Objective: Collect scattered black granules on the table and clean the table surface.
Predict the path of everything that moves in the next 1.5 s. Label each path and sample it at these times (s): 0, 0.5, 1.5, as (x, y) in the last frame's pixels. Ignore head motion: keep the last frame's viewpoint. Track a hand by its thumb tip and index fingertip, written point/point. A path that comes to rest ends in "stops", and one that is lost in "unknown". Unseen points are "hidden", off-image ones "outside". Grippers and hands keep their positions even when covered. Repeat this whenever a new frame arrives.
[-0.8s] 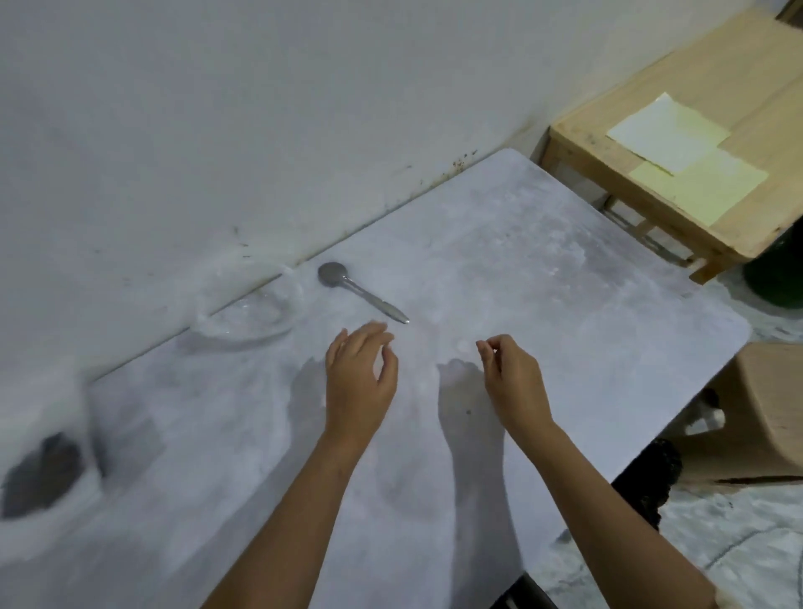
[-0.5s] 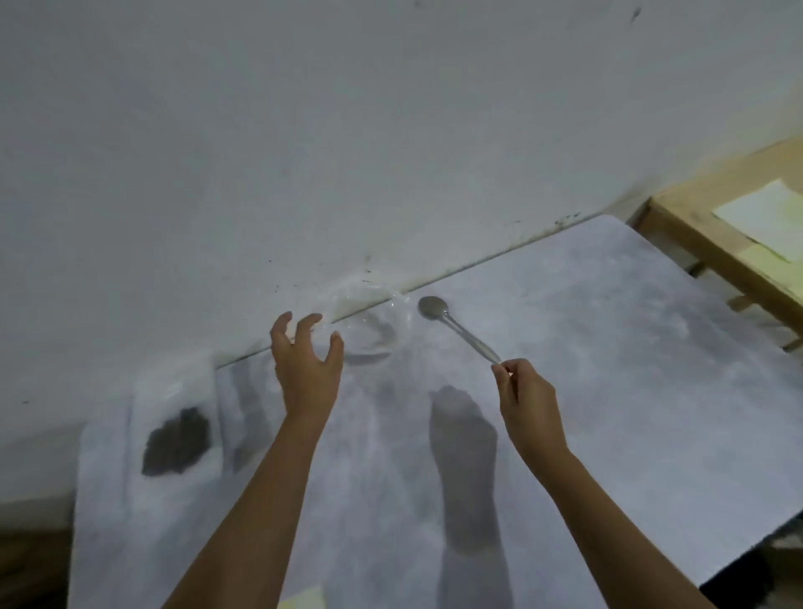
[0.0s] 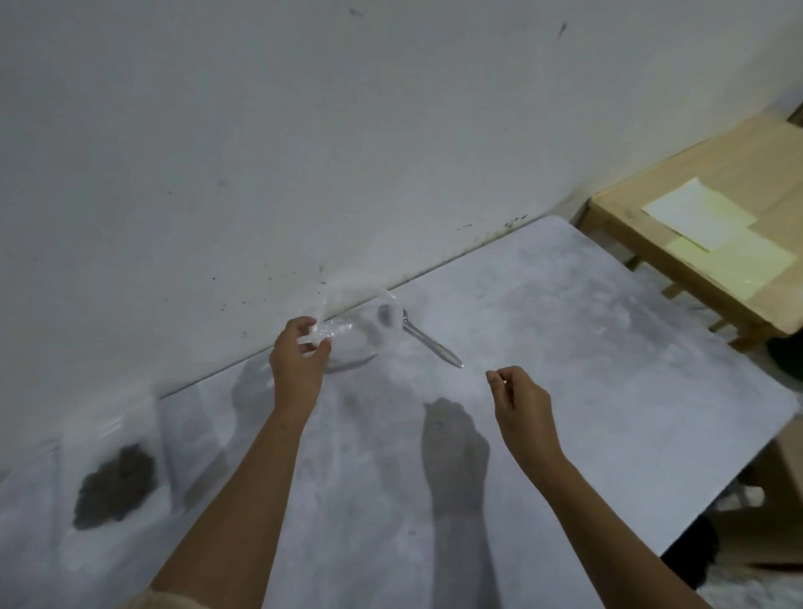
clear plastic bowl: (355, 325) (739, 324) (685, 519)
left hand: (328, 340)/(317, 322) (685, 329)/(691, 298) (685, 510)/(670, 493)
right hand: (491, 372)/(490, 387) (767, 389)/(750, 400) (744, 561)/(749, 557)

